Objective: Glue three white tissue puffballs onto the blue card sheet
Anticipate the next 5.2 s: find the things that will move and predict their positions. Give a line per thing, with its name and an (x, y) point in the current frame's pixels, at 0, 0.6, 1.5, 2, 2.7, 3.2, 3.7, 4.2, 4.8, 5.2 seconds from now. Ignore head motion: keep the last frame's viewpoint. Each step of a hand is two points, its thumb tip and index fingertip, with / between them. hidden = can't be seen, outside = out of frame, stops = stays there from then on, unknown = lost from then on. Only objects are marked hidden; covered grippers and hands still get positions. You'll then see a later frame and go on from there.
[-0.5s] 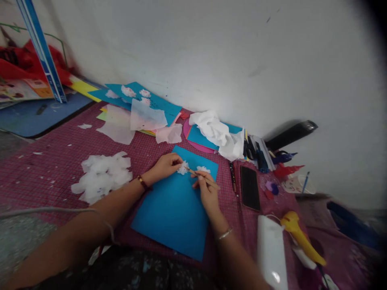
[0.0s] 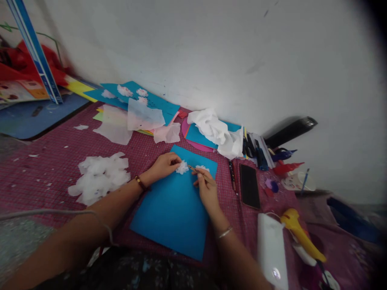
wooden-handled craft tool: (203, 177) (194, 172) (198, 176) (199, 176) (203, 179) (201, 180) stops
right hand: (200, 174)/(195, 170) (194, 173)/(190, 166) (195, 175)/(190, 172) (196, 175)/(191, 173) (196, 176)/(191, 175) (195, 176)/(190, 176) stops

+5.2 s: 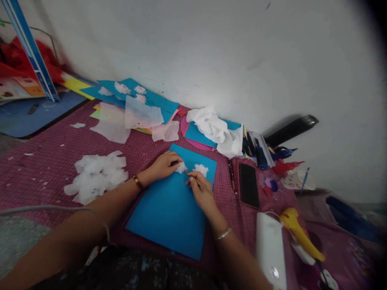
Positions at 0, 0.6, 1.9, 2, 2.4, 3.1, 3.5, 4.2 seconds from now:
wooden-handled craft tool: (199, 181) (197, 182) (207, 180) (207, 180) (208, 181) (204, 181) (203, 182) (199, 179)
small white tissue piece: hidden hidden hidden hidden hidden (114, 154) (110, 144) (180, 160)
left hand: (179, 164)/(183, 164) (179, 164)/(183, 164) (178, 163)/(181, 164) (177, 160)/(180, 162) (181, 166)/(187, 163) (107, 160)/(117, 153) (106, 143)/(104, 148) (181, 157)/(178, 157)
right hand: (191, 177)/(187, 176) (190, 180)/(187, 177) (200, 174)/(194, 175) (200, 174)/(194, 175) (198, 175)/(193, 175) (195, 176)/(190, 177) stops

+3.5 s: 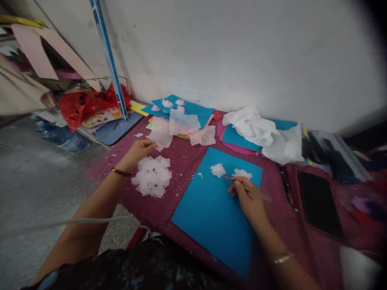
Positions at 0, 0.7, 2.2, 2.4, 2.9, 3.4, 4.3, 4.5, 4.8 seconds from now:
wooden-handled craft tool: (247, 188) (241, 183) (234, 187) (237, 188) (257, 187) (259, 186) (275, 188) (267, 188) (266, 190)
small white tissue piece: (159, 147) (219, 162) hidden hidden hidden hidden hidden hidden hidden
left hand: (157, 146)/(155, 150) (220, 159)/(216, 159) (217, 162)/(215, 164) (215, 161)/(214, 164) (214, 160)/(215, 159) (221, 175)/(223, 168) (210, 153)/(209, 142) (213, 153)/(214, 146) unknown
right hand: (234, 180)/(229, 181) (232, 178)/(224, 179) (226, 181)/(220, 179) (228, 181)/(221, 179) (248, 177)/(240, 183) (249, 177)/(241, 181) (268, 180)/(258, 173) stops

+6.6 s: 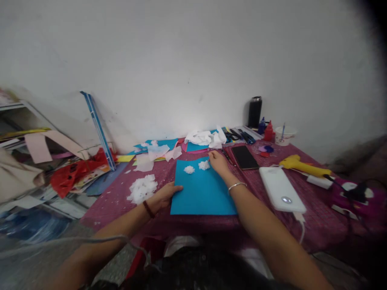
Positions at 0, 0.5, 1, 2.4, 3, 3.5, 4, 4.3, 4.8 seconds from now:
wooden-handled craft tool: (213, 155) (208, 151) (194, 159) (171, 173) (176, 174) (182, 186) (204, 161) (211, 161) (212, 162)
translucent white tissue sheet: (144, 163) (144, 163) (144, 163) (144, 163) (144, 163) (144, 163) (144, 163) (144, 163) (148, 153)
left hand: (185, 188)/(188, 186) (175, 163)/(176, 162) (188, 162)/(187, 167) (178, 186)/(178, 188) (183, 186)/(182, 189) (185, 196)/(184, 199) (152, 185)/(151, 190) (141, 171)/(140, 176) (141, 153)/(138, 157)
right hand: (210, 154)/(207, 156) (208, 155)/(205, 157) (203, 159)/(200, 158) unknown

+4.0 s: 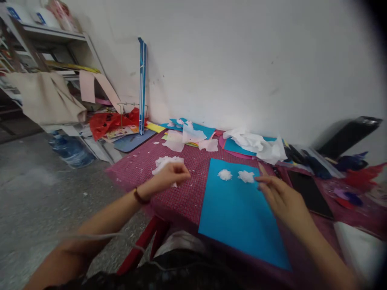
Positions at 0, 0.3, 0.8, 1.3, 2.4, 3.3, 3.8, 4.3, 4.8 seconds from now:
wooden-handled craft tool: (266, 178) (268, 178) (268, 180) hidden (284, 182) (275, 181) (278, 183) (251, 193) (249, 192)
translucent white tissue sheet: (174, 142) (174, 142) (184, 133) hidden (188, 119) (185, 143) stops
left hand: (188, 175)/(184, 179) (172, 149)/(169, 153) (180, 130)/(176, 133) unknown
right hand: (259, 186)/(255, 183) (261, 174)/(258, 175) (263, 177)/(259, 178) (285, 172)/(262, 168) (274, 177)/(273, 179) (268, 177)/(265, 179) (273, 178)/(269, 181) (262, 178)/(253, 190) (250, 183)/(246, 195)

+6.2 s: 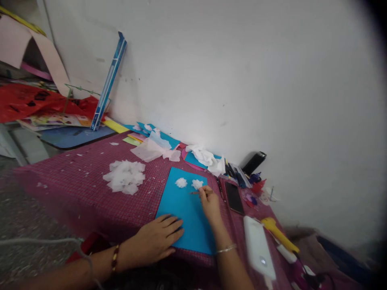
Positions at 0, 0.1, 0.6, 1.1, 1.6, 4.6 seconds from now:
wooden-handled craft tool: (200, 193) (201, 193) (197, 199) (200, 198) (207, 199) (213, 190)
left hand: (176, 253)/(185, 233) (176, 252)/(186, 233) (175, 252)/(185, 233) (175, 251)/(185, 234) (174, 251)/(184, 234) outside/(178, 285)
right hand: (201, 189)/(200, 195) (202, 188)/(200, 195) (200, 189)/(196, 197) (201, 190)/(198, 198) (205, 192)/(203, 201) (212, 181)/(209, 189)

